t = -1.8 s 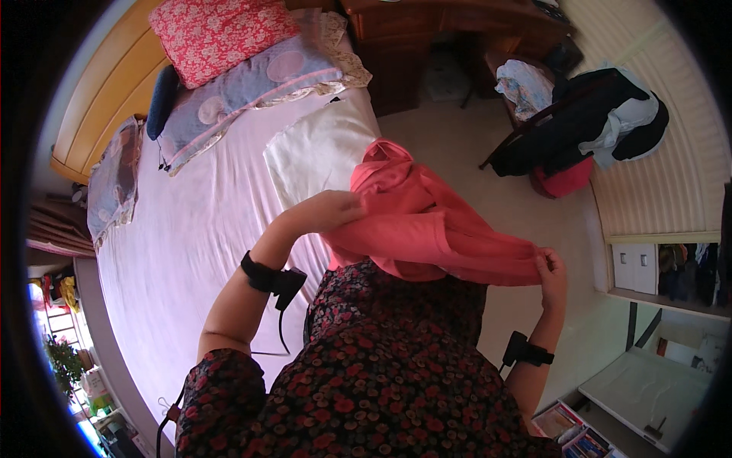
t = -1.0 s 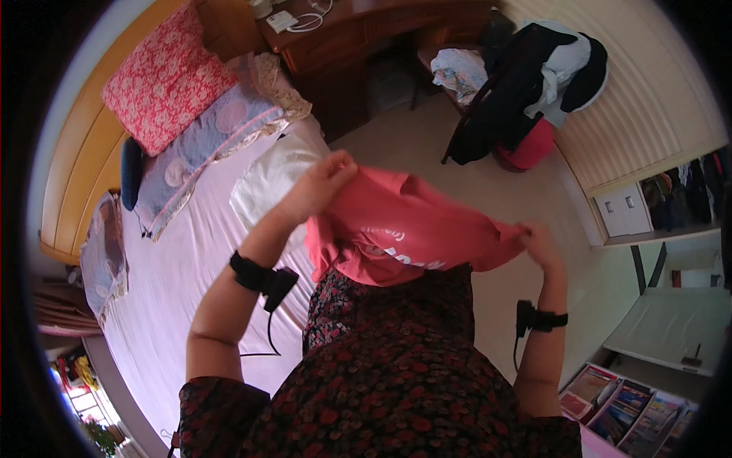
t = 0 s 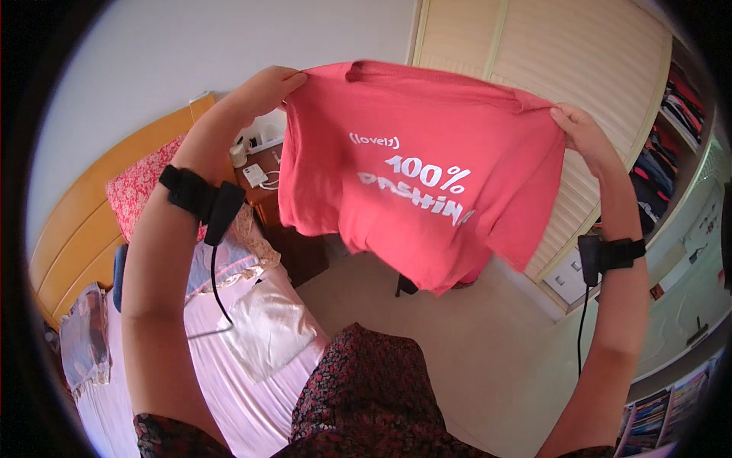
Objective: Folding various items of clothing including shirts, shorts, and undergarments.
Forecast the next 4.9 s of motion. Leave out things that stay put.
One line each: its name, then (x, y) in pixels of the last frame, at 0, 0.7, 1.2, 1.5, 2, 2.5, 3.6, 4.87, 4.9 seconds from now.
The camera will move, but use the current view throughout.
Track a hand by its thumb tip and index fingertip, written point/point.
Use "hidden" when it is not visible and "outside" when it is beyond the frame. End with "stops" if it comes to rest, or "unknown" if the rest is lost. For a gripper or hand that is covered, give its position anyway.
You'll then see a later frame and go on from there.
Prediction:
coral pink printed T-shirt: (421, 172) (404, 217) (398, 190) (363, 204) (330, 167) (322, 171) (334, 177) (398, 409) (395, 410)
left hand: (305, 77)/(310, 87) (370, 94)/(387, 108) (402, 76)/(401, 60) (398, 98)/(377, 99) (365, 50)/(335, 50) (354, 54)/(327, 54) (248, 99)/(260, 88) (347, 452)/(340, 447) outside/(335, 456)
right hand: (551, 112)/(542, 122) (461, 107)/(454, 117) (403, 63)/(382, 71) (406, 164)/(398, 141) (415, 184)/(406, 178) (386, 210)/(394, 198) (456, 122)/(457, 122) (524, 340)/(523, 340) (517, 355)/(517, 355)

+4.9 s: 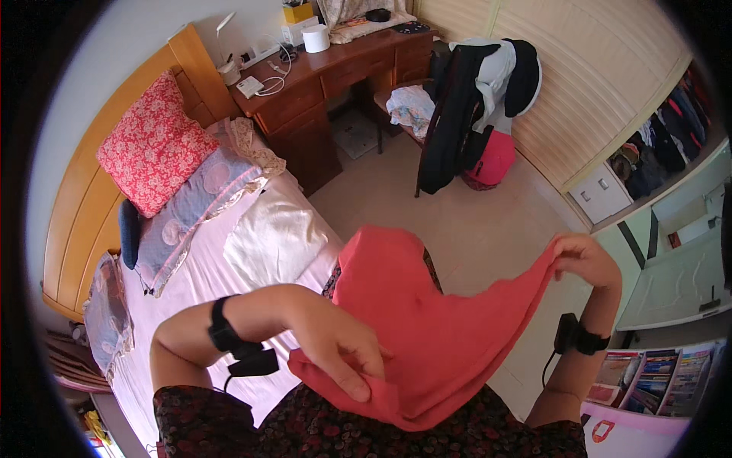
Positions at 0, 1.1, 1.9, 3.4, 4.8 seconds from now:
coral pink printed T-shirt: (414, 326) (386, 289) (379, 206) (393, 309) (391, 305)
left hand: (355, 400)/(342, 386) (325, 268)/(362, 291) (280, 194)/(306, 194) (320, 351)/(323, 348) (331, 353)/(358, 341)
right hand: (555, 267)/(554, 267) (435, 296)/(414, 303) (480, 188)/(473, 158) (456, 374)/(443, 370) (443, 348)/(429, 337)

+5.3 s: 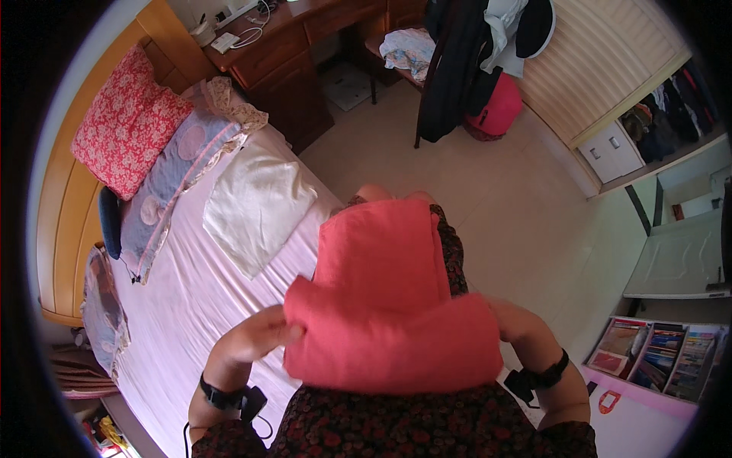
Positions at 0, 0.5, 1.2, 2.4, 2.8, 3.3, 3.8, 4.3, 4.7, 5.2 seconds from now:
coral pink printed T-shirt: (389, 307) (378, 274) (379, 272) (384, 281) (396, 263) (377, 269) (376, 268) (341, 295) (379, 364) (379, 274)
left hand: (297, 327)/(320, 316) (319, 271)/(320, 273) (329, 263)/(325, 260) (396, 249)/(412, 242) (377, 257)/(389, 244) (320, 235)/(315, 225) (328, 233)/(335, 214) (246, 322)/(244, 293) outside/(294, 451) (311, 274)/(337, 267)
right hand: (465, 334)/(441, 330) (427, 251)/(426, 237) (432, 226)/(423, 215) (430, 206)/(427, 198) (443, 168)/(441, 164) (409, 213)/(416, 195) (403, 214)/(401, 194) (495, 291)/(489, 253) (532, 428)/(521, 418) (438, 265)/(431, 242)

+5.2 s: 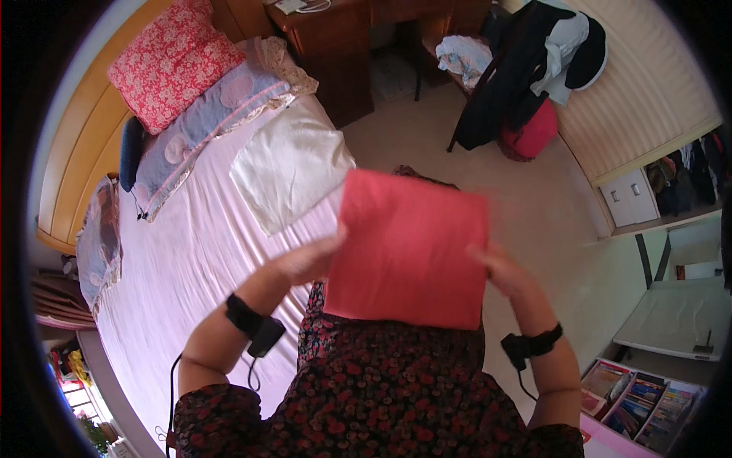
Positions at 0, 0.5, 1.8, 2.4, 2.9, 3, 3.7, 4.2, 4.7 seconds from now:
coral pink printed T-shirt: (409, 250) (408, 256) (294, 157) stops
black shorts: (588, 57) (588, 57) (588, 57) (588, 57) (586, 48) (592, 54) outside (445, 7) (453, 41)
left hand: (345, 233)/(366, 236) (346, 256)/(337, 255) (298, 156)/(281, 135) (315, 176)/(284, 141) (311, 190)/(278, 154) (315, 187)/(283, 150) (320, 182)/(284, 149) (336, 58)/(373, 55) outside
right hand: (467, 253)/(459, 233) (468, 257)/(479, 248) (398, 167)/(395, 157) (560, 81)/(571, 77) (569, 58)/(591, 61) (583, 67)/(594, 66) unknown

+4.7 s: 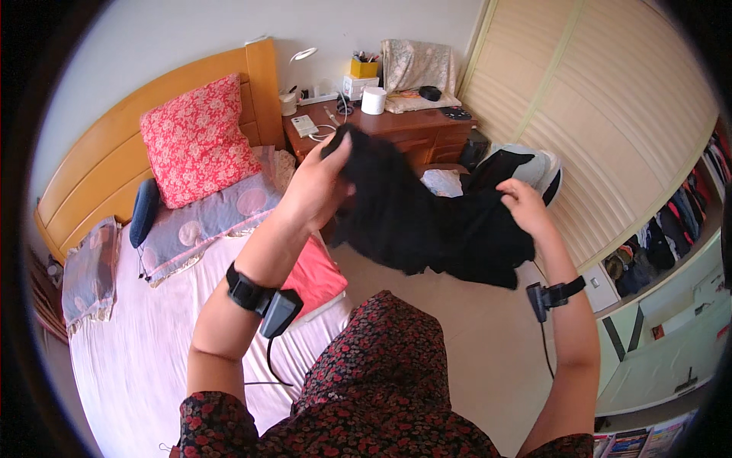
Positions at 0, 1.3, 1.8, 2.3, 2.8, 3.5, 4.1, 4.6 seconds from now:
black shorts: (423, 223) (393, 219) (420, 213) (431, 217) (446, 224) (464, 229) (528, 368) (502, 284)
left hand: (350, 137)/(365, 134) (320, 98)/(325, 107) (351, 94)/(357, 108) (372, 135)/(369, 144) (411, 115)/(418, 126) (438, 135)/(443, 139) (577, 331)/(583, 320) (373, 286)/(373, 286)
right hand: (502, 195)/(503, 190) (511, 207)/(509, 200) (530, 198)/(529, 197) (546, 211)/(553, 211) (546, 232)/(544, 225) (573, 225)/(566, 223) (595, 323)/(590, 312) (547, 231)/(539, 222)

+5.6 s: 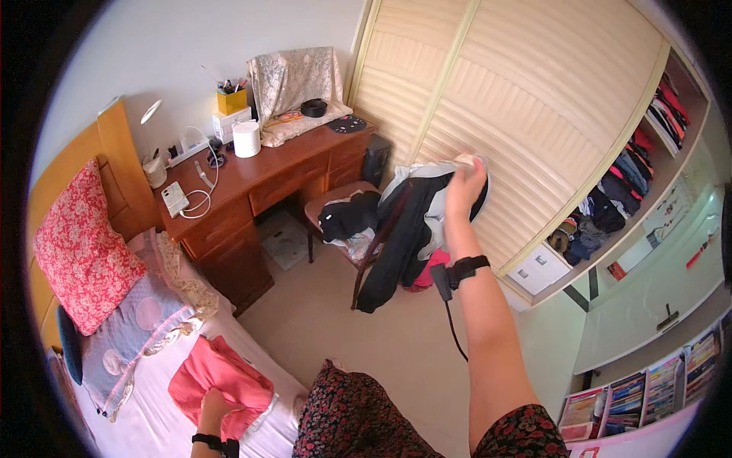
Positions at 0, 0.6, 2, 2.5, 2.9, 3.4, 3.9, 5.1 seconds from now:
light grey lace bra: (437, 200) (441, 210) (302, 384) (318, 396) (320, 409) (332, 396) (335, 410) (329, 399)
left hand: (245, 409)/(222, 394) (249, 407)/(230, 395) (262, 385)/(292, 368) (265, 369)/(295, 362) (291, 396)/(305, 380) (314, 405)/(312, 393) (324, 414)/(328, 394) (292, 396)/(314, 382)
right hand: (459, 166)/(471, 159) (436, 165)/(436, 166) (397, 306)/(394, 290) (375, 372)/(351, 357) (361, 397)/(350, 396) (366, 397)/(365, 385) (373, 376)/(372, 372) (363, 394)/(343, 365)

